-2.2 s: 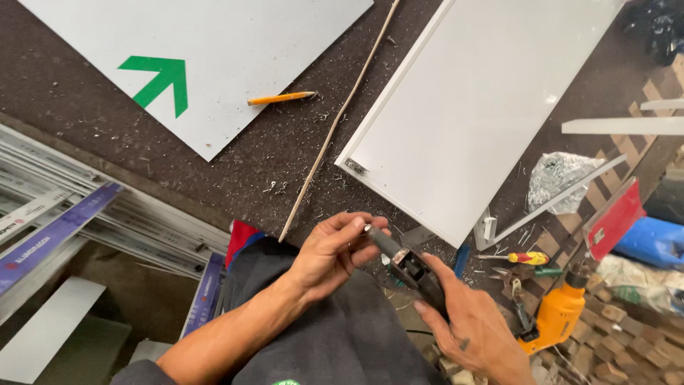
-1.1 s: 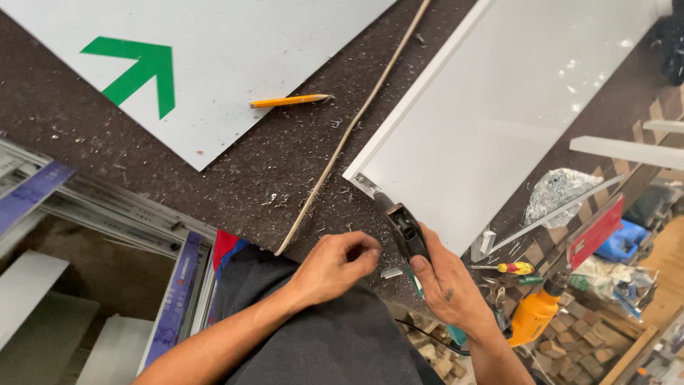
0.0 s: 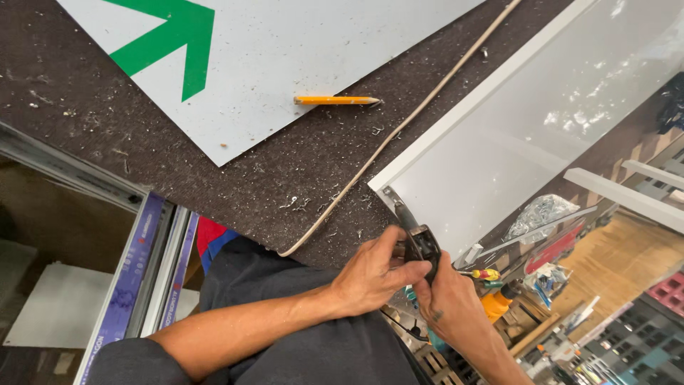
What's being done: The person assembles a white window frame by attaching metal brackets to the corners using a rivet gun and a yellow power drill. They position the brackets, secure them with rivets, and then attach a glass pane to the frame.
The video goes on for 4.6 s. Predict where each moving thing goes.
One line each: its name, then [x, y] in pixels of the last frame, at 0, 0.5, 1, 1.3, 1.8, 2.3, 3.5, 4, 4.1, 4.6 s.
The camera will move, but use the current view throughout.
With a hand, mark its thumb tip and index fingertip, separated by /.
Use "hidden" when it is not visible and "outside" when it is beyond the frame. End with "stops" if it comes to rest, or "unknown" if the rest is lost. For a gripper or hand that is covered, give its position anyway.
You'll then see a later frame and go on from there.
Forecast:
hand rivet gun with teal grips: [424, 250] [396, 240] [394, 237] [387, 237] [400, 265] [397, 274] [403, 267] [400, 290] [396, 280] [405, 279]
left hand: [425, 265]/[414, 250] [405, 269]/[401, 247] [409, 267]/[388, 249] [398, 263]/[384, 248] [403, 258]/[393, 248] [400, 255]/[406, 238] [408, 244]/[417, 227] [405, 244]/[419, 227] [407, 240]/[419, 225] [404, 223]/[421, 214]
right hand: [416, 275]/[433, 265] [405, 285]/[428, 246] [400, 280]/[426, 249] [390, 271]/[414, 259] [393, 333]/[401, 287] [394, 312]/[400, 278] [391, 284]/[397, 270] [401, 312]/[413, 270] [390, 286]/[397, 265] [406, 303]/[420, 260]

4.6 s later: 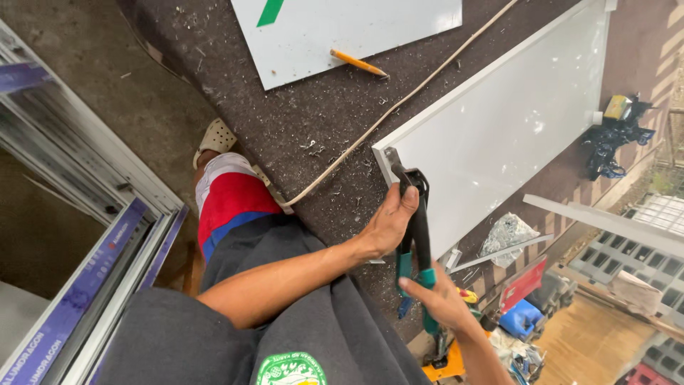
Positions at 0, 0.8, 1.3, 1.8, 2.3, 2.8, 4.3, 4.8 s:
hand rivet gun with teal grips: [417, 230] [434, 259] [395, 313] [422, 367] stops
oblong metal bracket: [453, 258] [453, 258] [453, 258] [453, 258] [453, 287] [388, 230] [369, 217] [365, 219]
left hand: [411, 191]/[415, 200] [428, 253]/[423, 227] [390, 249]/[388, 240] [390, 226]/[398, 212] [398, 228]/[410, 207] [383, 222]/[394, 195] [371, 209]/[387, 197] [393, 229]/[403, 215]
right hand: [402, 288]/[409, 254] [441, 322]/[445, 299] [437, 365]/[431, 341] [443, 330]/[449, 319] [466, 302]/[480, 297] [412, 243]/[423, 231] [392, 233]/[415, 206] [409, 284]/[431, 264]

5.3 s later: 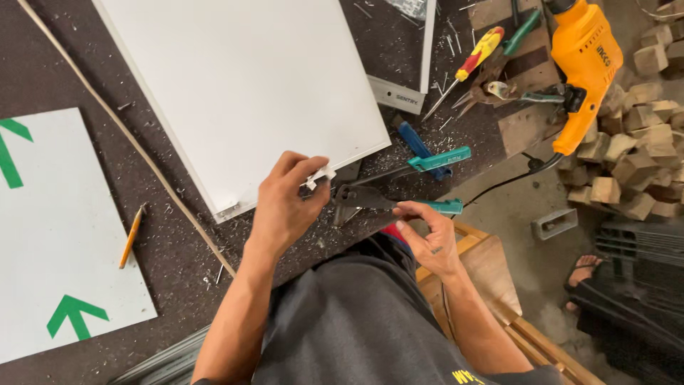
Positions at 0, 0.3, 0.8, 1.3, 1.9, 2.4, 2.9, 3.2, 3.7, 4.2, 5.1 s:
white window frame with panel: [246, 91] [246, 91] [246, 91] [246, 91] [291, 99] [295, 76] [192, 112] [208, 120] [224, 126] [234, 113] [184, 117]
oblong metal bracket: [318, 176] [395, 149] [349, 146] [345, 141] [324, 189] hidden hidden hidden hidden hidden hidden
small square aluminium piece: hidden hidden hidden hidden hidden hidden [348, 83] [348, 83] [348, 83] [364, 80] [328, 141]
left hand: [325, 184]/[323, 164] [392, 156]/[399, 125] [349, 155]/[334, 131] [346, 151]/[326, 132] [328, 204]/[322, 187] [370, 154]/[369, 116] [303, 230]/[307, 234] [284, 274]/[254, 284] [194, 261]/[193, 236] [205, 250]/[199, 259] [312, 227]/[308, 214]
right hand: [400, 223]/[401, 204] [440, 208]/[440, 189] [402, 148]/[413, 142] [379, 145]/[382, 139] [400, 139]/[402, 117] [463, 115]/[421, 129] [334, 130]/[323, 113] [333, 148]/[329, 123] [365, 130]/[358, 121] [364, 84]/[370, 75] [338, 143]/[328, 135]

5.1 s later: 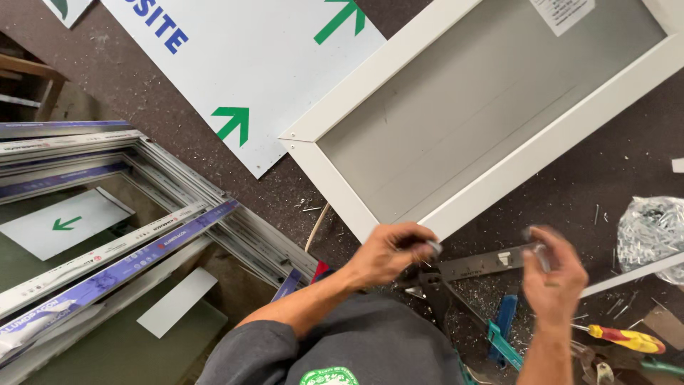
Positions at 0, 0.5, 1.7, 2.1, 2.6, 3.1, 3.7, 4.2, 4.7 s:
white window frame with panel: [481, 107] [481, 107] [500, 94] [508, 95] [515, 99] [510, 97] outside [599, 88] outside
steel try square: [502, 260] [502, 260] [502, 260] [502, 260] [502, 260] [502, 260] [502, 260] [502, 260] [549, 259]
small square aluminium piece: [532, 240] [393, 218] [340, 121] [336, 121] hidden hidden hidden hidden hidden
left hand: [430, 252]/[437, 243] [381, 227]/[391, 217] [324, 151]/[312, 132] [326, 151]/[314, 131] [334, 124]/[328, 109] [413, 86]/[392, 58] outside [480, 18]/[475, 18] [492, 45]/[510, 31]
right hand: [514, 246]/[521, 234] [398, 221]/[397, 210] [343, 126]/[352, 122] [354, 134]/[354, 116] [479, 153]/[523, 133] [538, 175]/[604, 158] outside [588, 313]/[619, 314] [563, 273]/[609, 251]

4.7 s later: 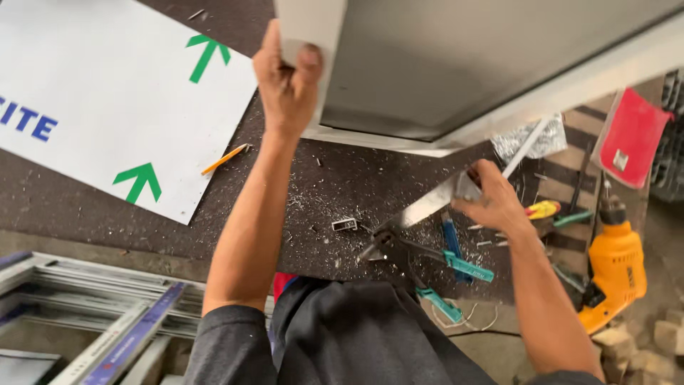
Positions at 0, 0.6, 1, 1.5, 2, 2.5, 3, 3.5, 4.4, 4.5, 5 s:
white window frame with panel: [470, 59] [470, 25] [460, 14] [462, 7] [466, 2] outside [461, 6] [460, 4] outside outside outside
steel try square: [440, 197] [384, 128] [382, 128] [383, 123] [366, 120] [359, 116] [352, 118] [343, 112] [343, 126] [337, 123] [431, 213]
left hand: [307, 56]/[316, 40] [311, 59]/[310, 48] [310, 52]/[306, 47] [302, 48]/[299, 46] [304, 43]/[302, 47] [304, 44]/[300, 48] [306, 48]/[302, 50] [324, 55]/[303, 47] [295, 48]/[295, 40] [297, 53]/[295, 38] [278, 17]/[286, 18]
right hand: [454, 202]/[470, 170] [374, 136]/[370, 116] [376, 136]/[370, 129] [372, 126]/[366, 119] [361, 124]/[355, 117] [351, 119]/[346, 112] [347, 121]/[347, 118] [339, 115]/[338, 112] [352, 135]/[359, 117] [346, 135]/[350, 119] [461, 228]/[471, 202]

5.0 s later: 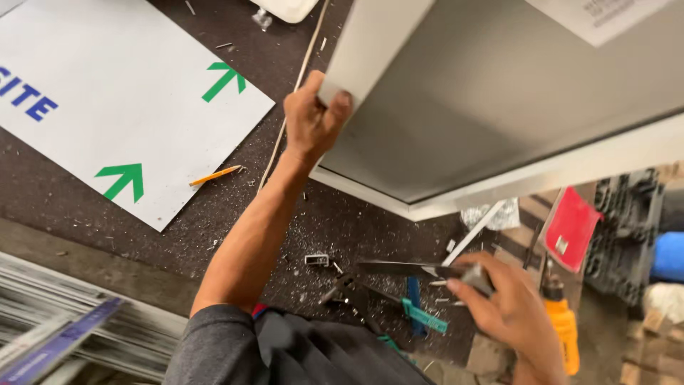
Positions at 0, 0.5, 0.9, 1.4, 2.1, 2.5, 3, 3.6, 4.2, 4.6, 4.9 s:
hand rivet gun with teal grips: [376, 307] [376, 307] [376, 307] [376, 307] [376, 307] [376, 307] [376, 307] [416, 326] [431, 334] stops
white window frame with panel: [492, 91] [501, 102] [469, 111] [362, 167] [398, 190] [388, 178] [405, 189] stops
oblong metal bracket: [316, 260] [316, 260] [316, 260] [316, 260] [360, 279] [384, 261] [376, 268] [304, 286] [399, 284] [395, 276] [389, 277]
steel try square: [436, 271] [506, 295] stops
left hand: [346, 94]/[343, 91] [335, 136]/[340, 138] [330, 235]/[325, 204] [380, 176]/[373, 131] [386, 314]/[399, 283] [398, 272]/[409, 261] [397, 271]/[406, 267] [351, 292]/[353, 278] [435, 284]/[436, 274] [428, 271]/[427, 264] [417, 276]/[428, 266]
right hand: [460, 288]/[470, 265] [486, 246]/[516, 227] [471, 175]/[485, 166] [360, 183]/[358, 163] [431, 233]/[419, 212] [442, 196]/[439, 185] [478, 272]/[481, 258] [417, 348]/[436, 321] [445, 314]/[458, 299] [424, 283]/[433, 268] [424, 284]/[435, 268]

